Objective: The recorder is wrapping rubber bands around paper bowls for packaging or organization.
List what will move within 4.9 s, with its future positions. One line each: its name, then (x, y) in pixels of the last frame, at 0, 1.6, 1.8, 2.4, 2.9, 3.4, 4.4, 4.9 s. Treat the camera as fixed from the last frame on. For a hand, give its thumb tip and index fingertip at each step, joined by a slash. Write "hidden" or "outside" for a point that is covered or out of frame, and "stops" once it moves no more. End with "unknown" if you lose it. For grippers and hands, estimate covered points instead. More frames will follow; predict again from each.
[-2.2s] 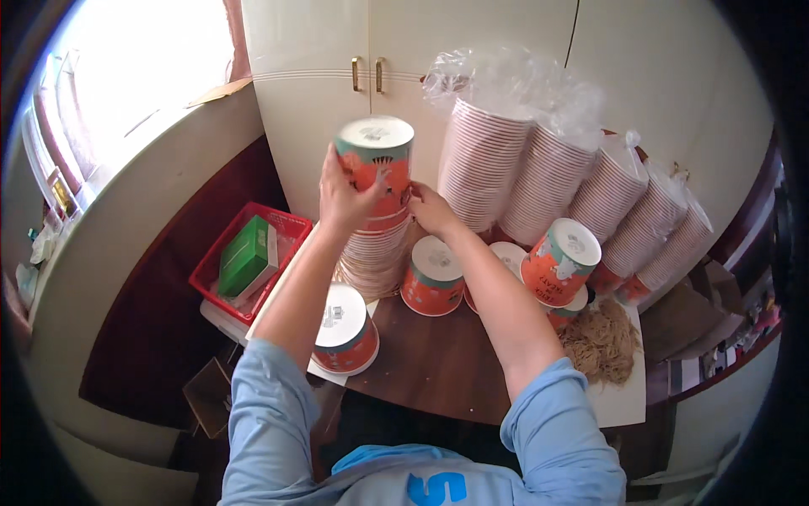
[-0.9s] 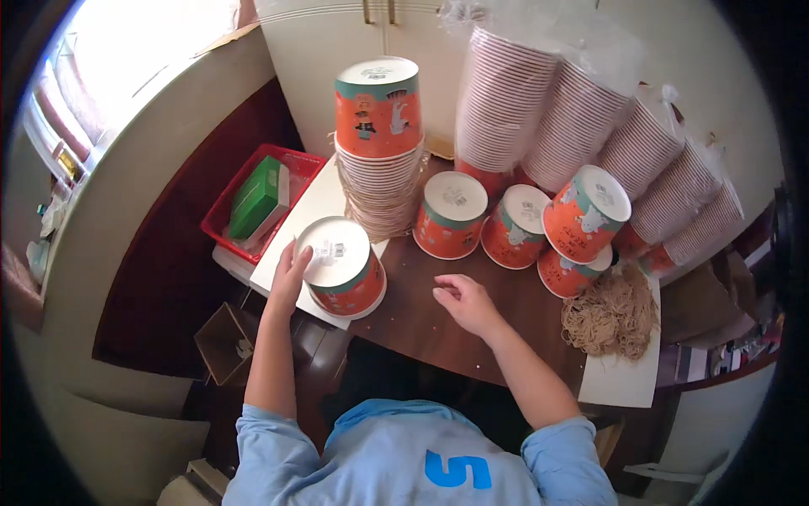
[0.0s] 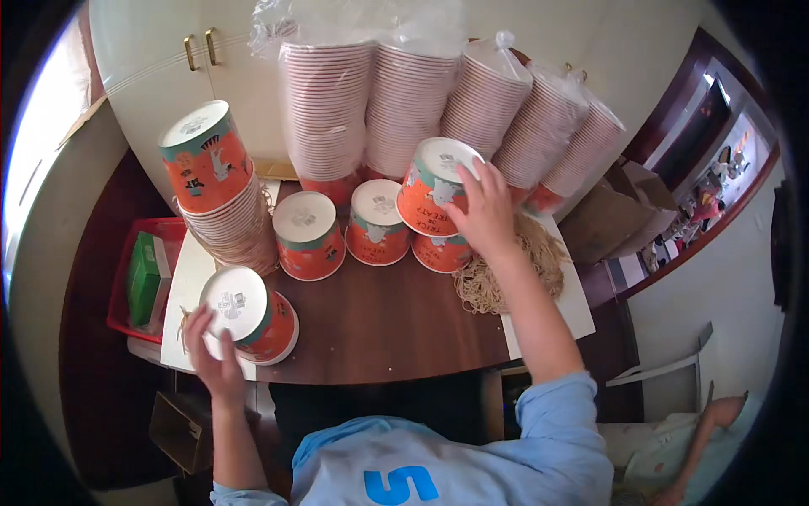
orange and green paper bowl: (439, 187) (372, 334) (375, 332) (385, 325) stops
piece of tan twine: hidden hidden hidden (506, 266) (559, 202) (499, 272) (422, 340) (427, 347)
left hand: (227, 330)/(215, 311) (318, 329)/(320, 310) (321, 330)/(317, 311) (323, 325)/(319, 307) (389, 283)/(390, 267) (491, 290)/(493, 293) (417, 342)/(422, 355) (415, 343)/(426, 358)
right hand: (453, 198)/(467, 176) (499, 290)/(498, 290) (488, 287)/(484, 283) (504, 259)/(507, 259) (575, 195)/(572, 195) (516, 252)/(517, 252) (428, 347)/(422, 335) (436, 349)/(439, 343)

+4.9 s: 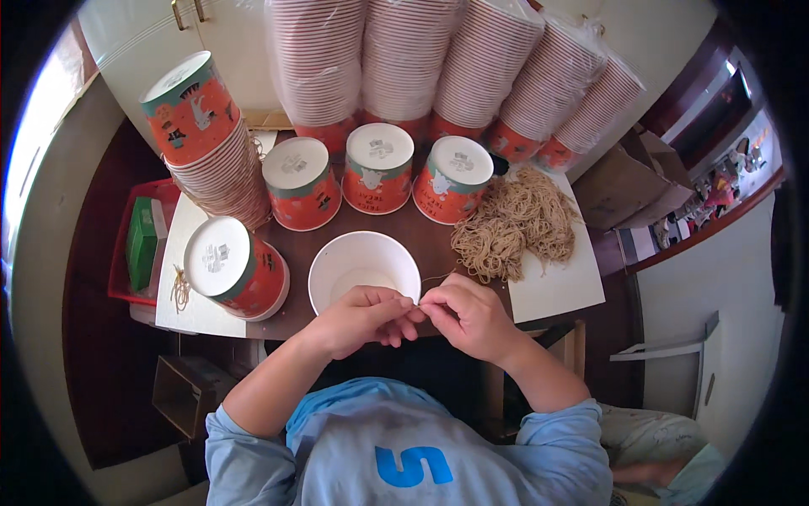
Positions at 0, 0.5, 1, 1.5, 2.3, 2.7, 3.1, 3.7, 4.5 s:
orange and green paper bowl: (364, 271) (364, 271) (364, 271) (360, 288) (392, 287) (392, 286) (391, 253) stops
piece of tan twine: (418, 305) (418, 311) (409, 318) (388, 264) (402, 274) (403, 274) (349, 280) (346, 294) (372, 316)
left hand: (406, 299)/(418, 317) (409, 315)/(413, 322) (399, 333)/(400, 325) (321, 265)/(315, 250) (331, 270)/(337, 267) (332, 274)/(338, 268) (340, 285)/(341, 276) (333, 307)/(336, 309) (367, 342)/(366, 339)
right hand: (429, 308)/(432, 301) (427, 320)/(428, 313) (417, 324)/(416, 318) (376, 269)/(377, 266) (356, 271)/(358, 273) (353, 270)/(355, 273) (354, 276)/(354, 277) (398, 308)/(406, 301) (371, 337)/(377, 335)

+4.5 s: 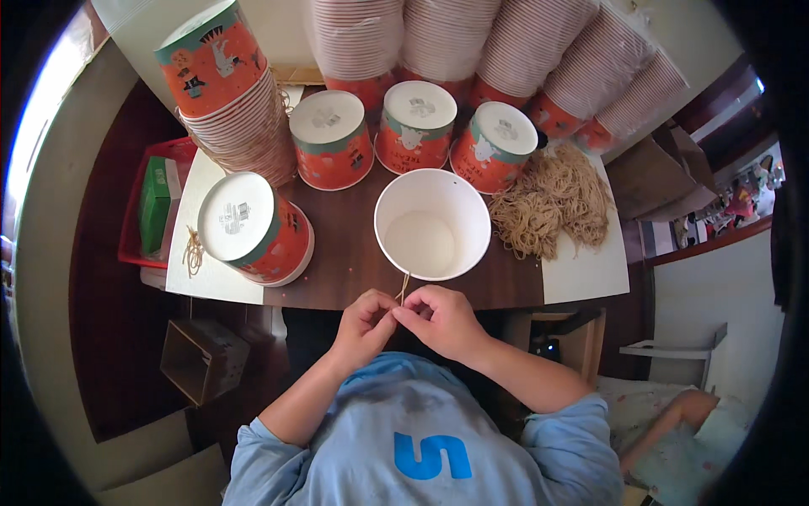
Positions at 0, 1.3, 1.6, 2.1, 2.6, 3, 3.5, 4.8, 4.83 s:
orange and green paper bowl: (432, 224) (436, 227) (426, 220) (413, 215) (401, 215) (399, 213) (398, 213) (386, 216) (384, 217)
piece of tan twine: (404, 287) (420, 288) (406, 279) (397, 275) (392, 276) (398, 275) stops
left hand: (396, 315)/(396, 312) (408, 301)/(416, 289) (398, 292)/(401, 282) (394, 282)/(391, 282) (390, 284)/(394, 285) (391, 282)/(396, 283) (392, 287)/(385, 279) stops
right hand: (403, 310)/(409, 308) (422, 304)/(423, 300) (417, 291)/(418, 284) (411, 280)/(412, 274) (399, 283)/(390, 276) (406, 273)/(397, 272) (409, 274)/(397, 273) (409, 270)/(402, 268) (409, 270)/(403, 268)

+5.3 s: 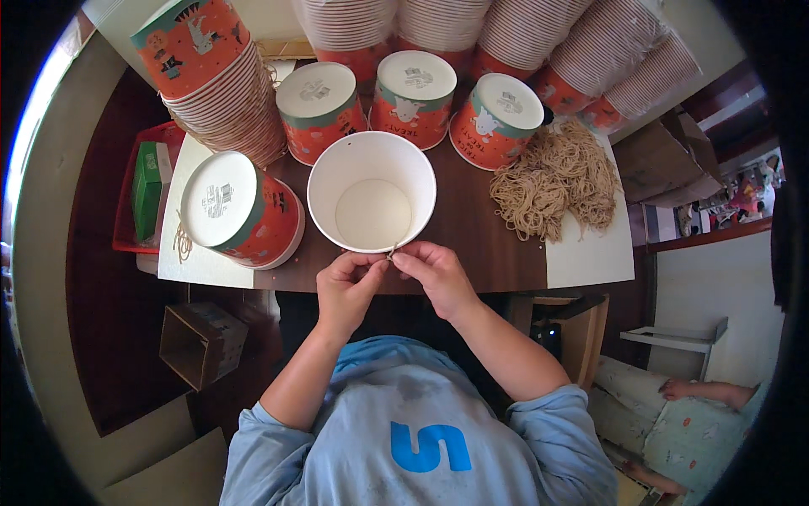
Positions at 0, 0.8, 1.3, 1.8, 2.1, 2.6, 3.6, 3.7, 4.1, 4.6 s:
orange and green paper bowl: (372, 192) (371, 191) (372, 190) (374, 189) (374, 186) (381, 182) (393, 187) (392, 186) (407, 207) (415, 216)
piece of tan twine: (392, 253) (392, 253) (393, 256) (396, 251) (395, 249) (396, 250) (411, 269) (412, 268) (391, 283) (411, 208)
left hand: (381, 265)/(380, 257) (385, 261)/(383, 255) (392, 269)/(390, 252) (389, 261)/(391, 252) (387, 258)/(390, 250) (389, 259)/(392, 244) (403, 292)/(400, 293) (407, 295)/(404, 298) (337, 313)/(342, 316) (404, 210)/(402, 228)
right hand: (399, 255)/(392, 253) (399, 252)/(396, 251) (403, 251)/(401, 252) (402, 252)/(402, 250) (405, 248)/(406, 247) (406, 246)/(409, 241) (411, 254)/(409, 245) (413, 248)/(412, 241) (464, 247)/(462, 242) (399, 238)/(389, 179)

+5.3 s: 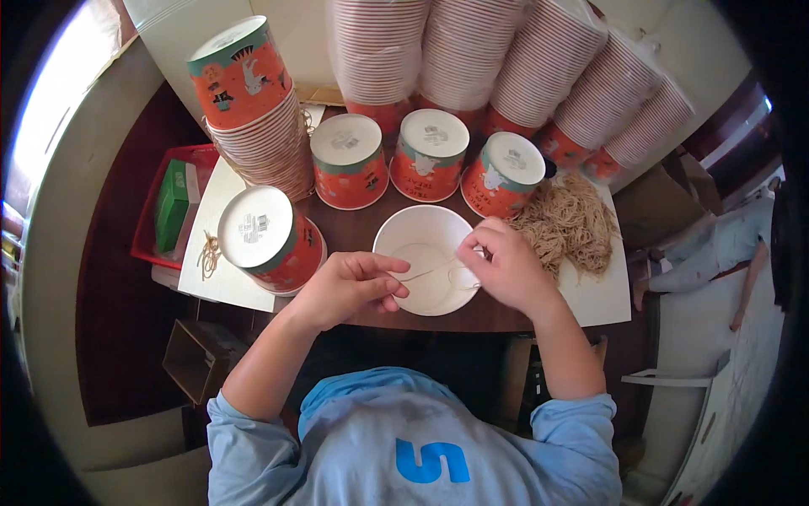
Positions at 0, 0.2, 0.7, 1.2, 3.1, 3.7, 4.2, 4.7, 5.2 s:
orange and green paper bowl: (427, 259) (427, 259) (427, 259) (427, 259) (438, 261) (439, 237) (439, 238) (440, 249) (440, 257)
piece of tan twine: (430, 271) (439, 287) (416, 278) (415, 284) (388, 249) (459, 237) (471, 240) (465, 251) (423, 261)
left hand: (396, 284)/(409, 269) (407, 284)/(410, 248) (407, 268)/(407, 237) (407, 282)/(412, 294) (378, 254)/(382, 248) (377, 269)/(380, 274) (372, 285)/(378, 286) (387, 305)/(393, 289) (389, 290)/(390, 288)
right hand: (460, 255)/(465, 244) (422, 292)/(428, 224) (414, 290)/(407, 268) (422, 293)/(422, 286) (392, 247)/(395, 250) (408, 265)/(405, 249) (428, 283)/(423, 263) (427, 315)/(415, 308) (432, 282)/(428, 273)

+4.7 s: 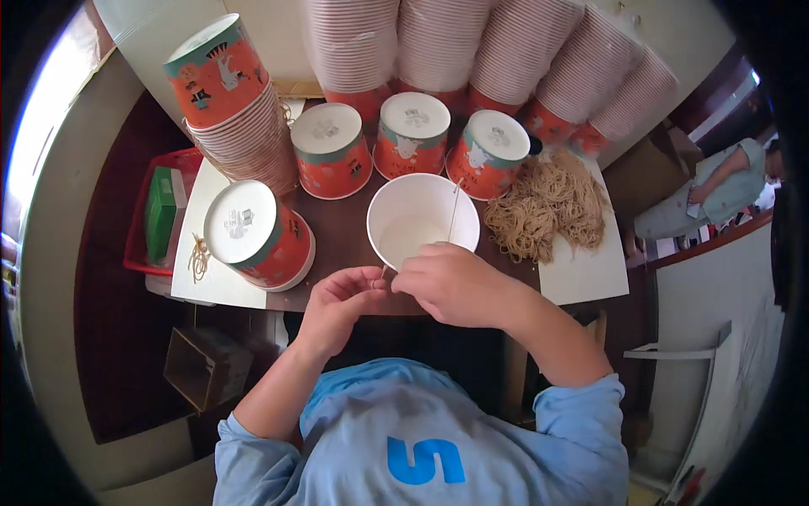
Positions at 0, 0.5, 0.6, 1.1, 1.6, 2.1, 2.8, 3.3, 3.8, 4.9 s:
orange and green paper bowl: (422, 223) (418, 229) (424, 230) (424, 230) (423, 226) (404, 219) stops
piece of tan twine: (451, 228) (409, 241) (417, 233) (412, 238) (396, 255) (391, 245) stops
right hand: (417, 296)/(404, 289) (419, 261)/(415, 252) (421, 277)/(415, 269) (402, 286)/(405, 280) (396, 293)/(397, 289) (390, 284)/(380, 282) (399, 280)/(389, 280) (400, 278)/(392, 280) (399, 280)/(390, 281) (391, 287)/(390, 287)

